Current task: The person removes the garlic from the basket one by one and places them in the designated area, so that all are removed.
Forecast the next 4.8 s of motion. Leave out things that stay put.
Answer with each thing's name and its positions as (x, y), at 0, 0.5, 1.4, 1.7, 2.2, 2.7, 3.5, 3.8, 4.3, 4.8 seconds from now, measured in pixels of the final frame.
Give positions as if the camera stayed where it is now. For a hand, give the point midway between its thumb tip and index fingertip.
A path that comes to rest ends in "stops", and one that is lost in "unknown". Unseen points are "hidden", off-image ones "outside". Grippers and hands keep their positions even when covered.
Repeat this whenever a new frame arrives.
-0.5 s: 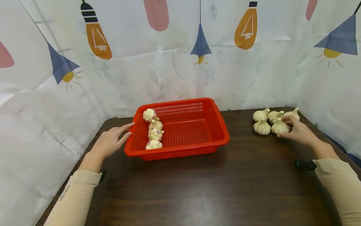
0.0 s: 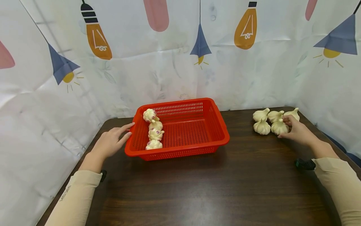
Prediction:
right hand: (277, 128) (277, 128) (278, 128) (281, 127) (287, 121) (272, 114) (233, 115) (215, 118) (183, 123) (161, 129)

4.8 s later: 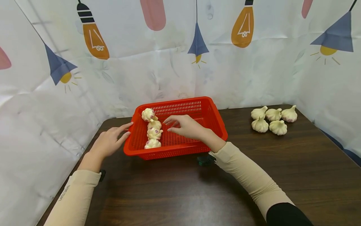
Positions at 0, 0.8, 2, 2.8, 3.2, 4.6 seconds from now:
white garlic bulb: (152, 144) (152, 144) (152, 144) (152, 141) (155, 139) (178, 125)
right hand: (160, 129) (140, 140) (141, 146) (142, 143) (145, 141) (171, 127)

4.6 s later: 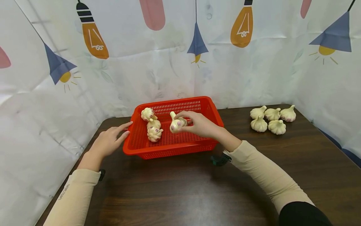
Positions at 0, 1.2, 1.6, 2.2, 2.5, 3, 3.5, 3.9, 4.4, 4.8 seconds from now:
white garlic bulb: (178, 124) (206, 112) (218, 108) (238, 105) (248, 107) (268, 105) (287, 104) (297, 109) (305, 114) (301, 120)
right hand: (170, 126) (199, 115) (212, 109) (234, 109) (245, 112) (264, 109) (286, 104) (301, 103) (302, 110) (301, 116)

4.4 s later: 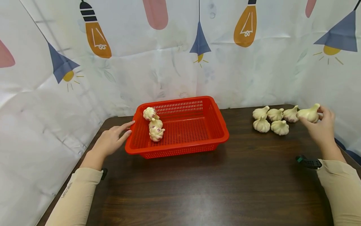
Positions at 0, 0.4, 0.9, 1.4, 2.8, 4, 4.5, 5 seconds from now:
white garlic bulb: (309, 115) (305, 121) (300, 124) stops
right hand: (306, 111) (305, 117) (301, 120) (300, 121) (301, 121) (277, 96) (244, 93) (216, 93)

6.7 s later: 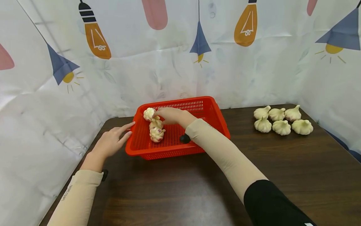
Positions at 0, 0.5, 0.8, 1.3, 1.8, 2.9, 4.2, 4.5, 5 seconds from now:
white garlic bulb with purple marks: (157, 135) (156, 135) (155, 136) (160, 139) (162, 137) (167, 135) (171, 117) (175, 116) (187, 117)
right hand: (150, 122) (148, 131) (147, 136) (151, 139) (153, 138) (153, 138) (161, 123) (167, 123) (181, 125)

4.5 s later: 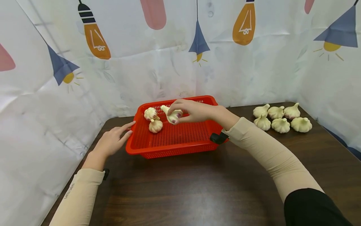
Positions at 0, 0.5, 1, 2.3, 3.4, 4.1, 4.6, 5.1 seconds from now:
white garlic bulb with purple marks: (174, 116) (186, 116) (203, 117) (239, 119) (264, 129) (272, 140) (272, 139) (273, 137)
right hand: (166, 122) (181, 123) (198, 125) (235, 124) (259, 129) (267, 141) (269, 142) (270, 138)

